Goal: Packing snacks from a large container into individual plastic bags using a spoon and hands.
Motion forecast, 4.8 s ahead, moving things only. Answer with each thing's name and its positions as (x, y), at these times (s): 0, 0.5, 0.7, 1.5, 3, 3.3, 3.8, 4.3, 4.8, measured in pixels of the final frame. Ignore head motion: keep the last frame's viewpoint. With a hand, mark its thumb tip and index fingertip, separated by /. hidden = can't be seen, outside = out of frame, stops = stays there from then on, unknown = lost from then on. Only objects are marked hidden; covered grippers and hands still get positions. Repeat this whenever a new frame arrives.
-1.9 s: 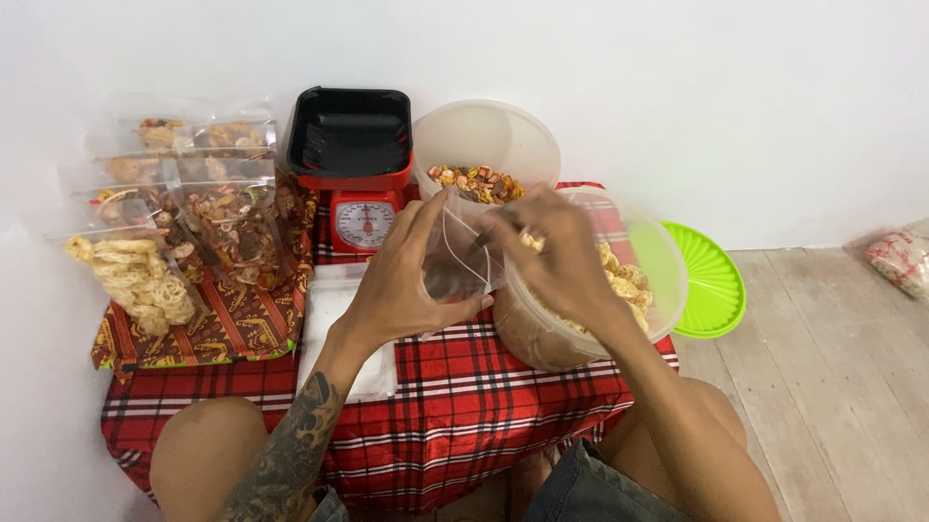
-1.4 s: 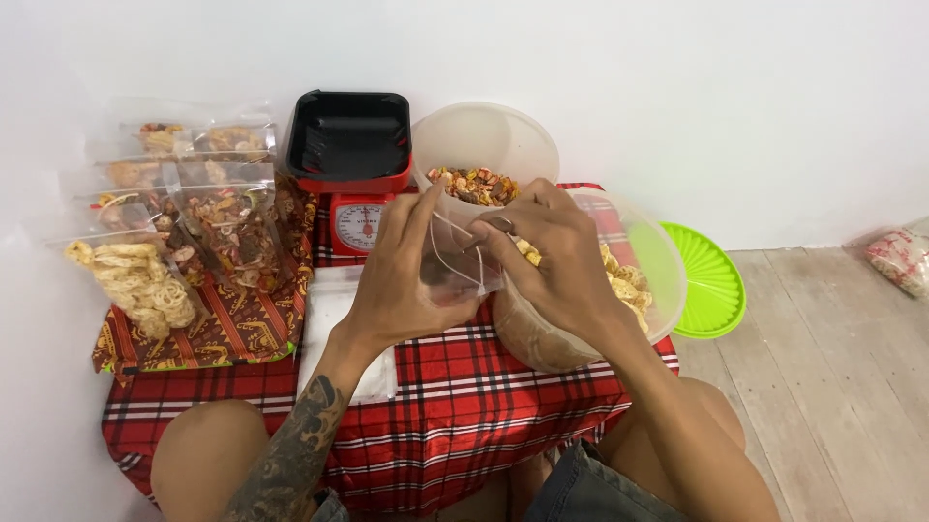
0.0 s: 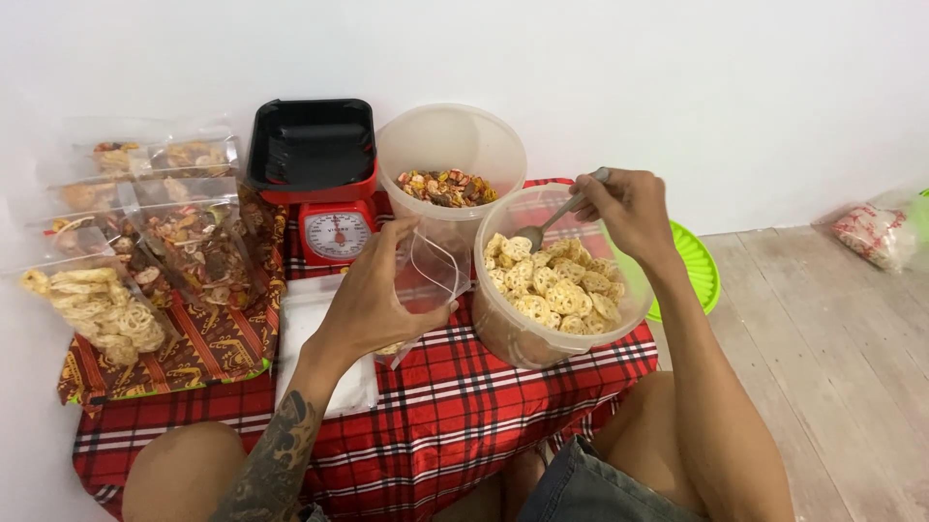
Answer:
metal spoon: (560, 212) (558, 216) (564, 213) (454, 242) (576, 199) (563, 205) (563, 214) (574, 204) (482, 234)
right hand: (582, 179)/(576, 195) (591, 180)/(583, 193) (601, 175)/(590, 189) (450, 227)/(458, 249) (583, 176)/(582, 189) (588, 169)/(578, 184) (592, 178)/(580, 192) (616, 166)/(603, 178) (507, 200)/(497, 210)

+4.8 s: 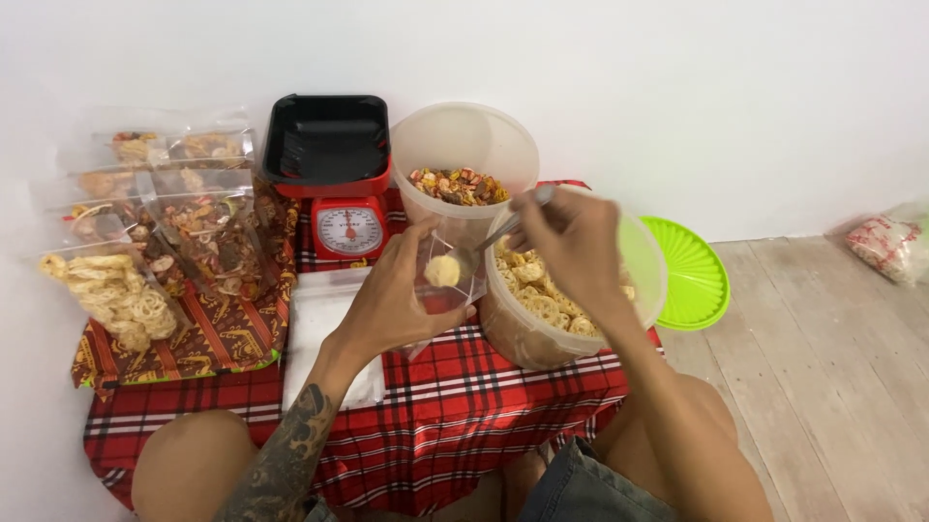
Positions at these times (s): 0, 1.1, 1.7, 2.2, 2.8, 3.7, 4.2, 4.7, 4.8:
metal spoon: (496, 235) (458, 256) (572, 191) (553, 219) (568, 219) (571, 207) (475, 234) (462, 243) (457, 253)
left hand: (466, 318)/(436, 226) (459, 315)/(433, 215) (456, 308)/(438, 208) (457, 309)/(439, 211) (460, 308)/(442, 211) (463, 311)/(443, 215) (462, 316)/(444, 224) (468, 311)/(442, 209) (468, 310)/(446, 209)
right hand: (523, 202)/(513, 211) (453, 249)/(449, 245) (621, 153)/(603, 162) (571, 192)/(562, 205) (603, 187)/(590, 200) (615, 168)/(602, 180) (478, 210)/(480, 231) (470, 234)/(471, 236) (451, 247)/(464, 256)

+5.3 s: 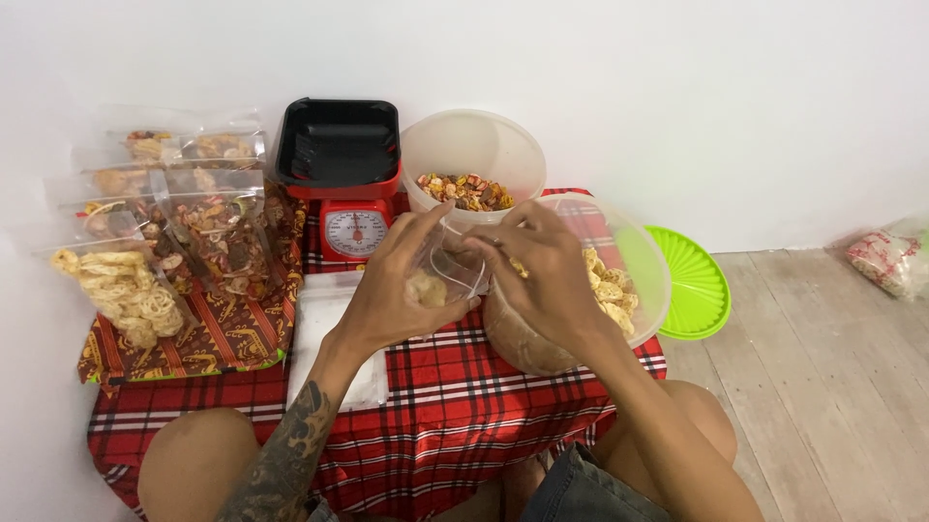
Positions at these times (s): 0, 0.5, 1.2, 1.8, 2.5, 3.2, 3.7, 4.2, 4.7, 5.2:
metal spoon: (470, 249) (585, 199) (588, 224) (581, 233) (586, 226) (592, 226) (593, 220) (531, 222) (487, 245) (508, 234)
right hand: (480, 242)/(472, 244) (641, 160)/(614, 174) (625, 186)/(611, 201) (616, 195)/(602, 211) (628, 190)/(613, 206) (624, 195)/(609, 210) (631, 193)/(617, 205) (570, 190)/(556, 201) (493, 240)/(484, 241) (542, 215)/(530, 217)

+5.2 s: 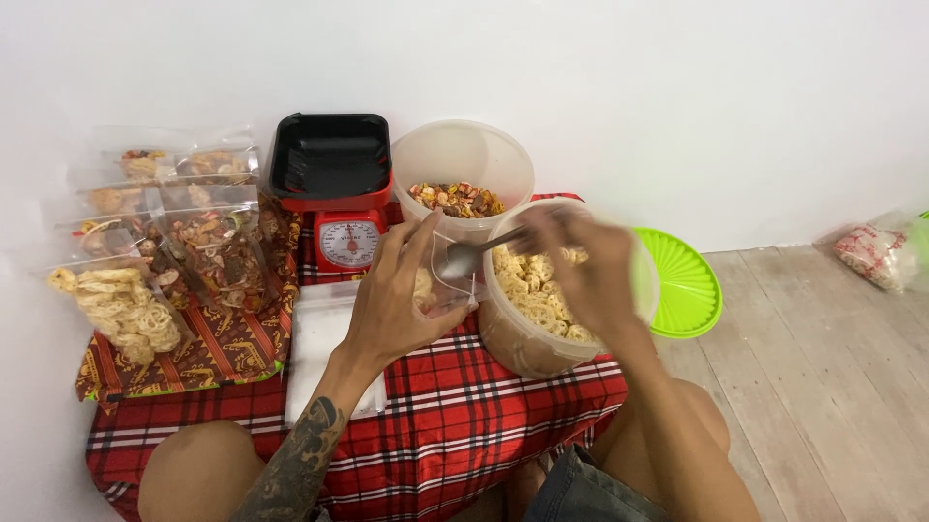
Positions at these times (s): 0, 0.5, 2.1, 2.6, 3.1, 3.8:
clear zip pouch: (441, 276) (438, 274) (389, 251) stops
metal spoon: (496, 242) (569, 239) (553, 245) stops
left hand: (470, 305)/(440, 215) (472, 308)/(435, 214) (437, 274)/(361, 191) (432, 278)/(357, 192) (434, 274)/(355, 190) (429, 275)/(340, 183)
right hand: (530, 222)/(519, 224) (589, 204)/(591, 211) unknown

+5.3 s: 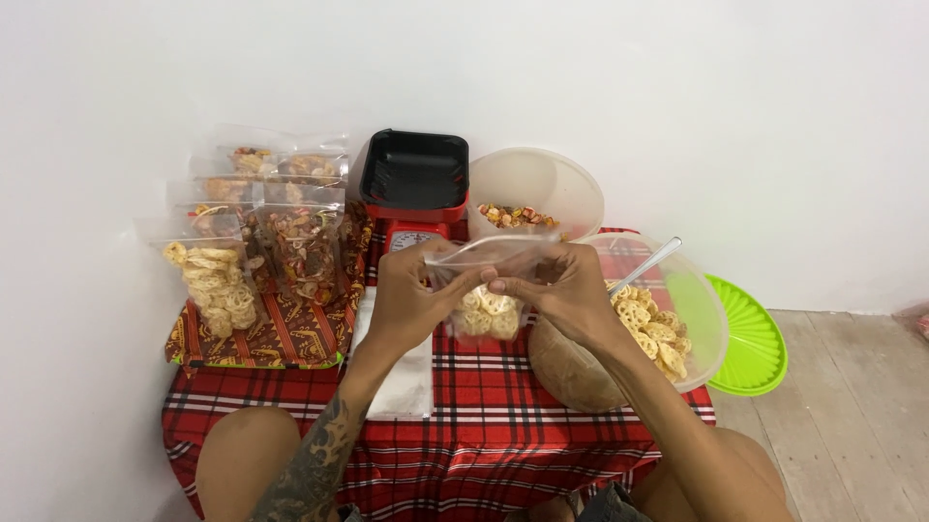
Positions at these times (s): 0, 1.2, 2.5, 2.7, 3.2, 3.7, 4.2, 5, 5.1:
clear zip pouch: (488, 287) (473, 248) (495, 265) (488, 258) stops
left hand: (488, 278)/(477, 261) (490, 267)/(469, 258) (500, 311)/(489, 265) (496, 306)/(484, 260) (498, 296)/(485, 252) (491, 281)/(485, 262) (489, 278)/(485, 266) (488, 270)/(476, 241) (485, 262)/(450, 215)
right hand: (491, 287)/(500, 270) (461, 307)/(476, 248) (515, 270)/(517, 259) (505, 281)/(506, 258) (507, 279)/(507, 256) (507, 280)/(507, 261) (508, 282)/(510, 269) (487, 305)/(493, 268) (489, 301)/(499, 264)

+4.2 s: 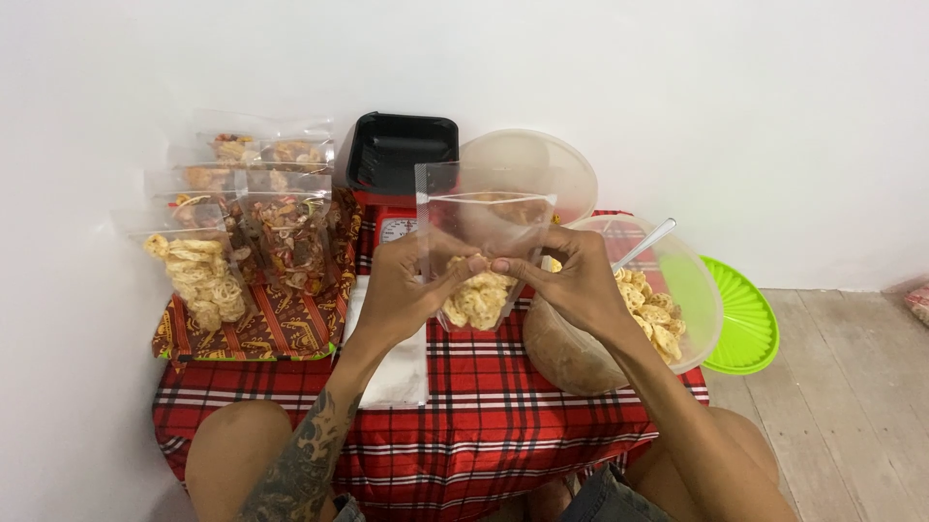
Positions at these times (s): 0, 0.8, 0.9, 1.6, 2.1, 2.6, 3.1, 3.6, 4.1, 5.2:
clear zip pouch: (482, 248) (479, 250) (479, 245) (458, 249) (477, 265) (485, 286) (488, 287) (489, 287) (487, 287) (496, 284)
metal spoon: (627, 258) (627, 258) (627, 258) (627, 258) (618, 267) (622, 268) (626, 268) (622, 240) (632, 241) (531, 258)
left hand: (480, 264)/(476, 253) (479, 256)/(466, 227) (475, 248)/(439, 200) (510, 276)/(428, 176) (515, 302)/(461, 192) (514, 322)/(479, 224) (513, 323)/(486, 232) (507, 327)/(497, 233) (506, 328)/(501, 233) (521, 333)/(507, 231)
right hand: (500, 268)/(502, 255) (479, 292)/(484, 255) (481, 288)/(490, 250) (466, 331)/(470, 284) (625, 238)/(623, 226) (649, 258)/(647, 252) (645, 258)/(644, 227) (645, 217)/(637, 227) (669, 220)/(660, 223) (537, 250)/(536, 241)

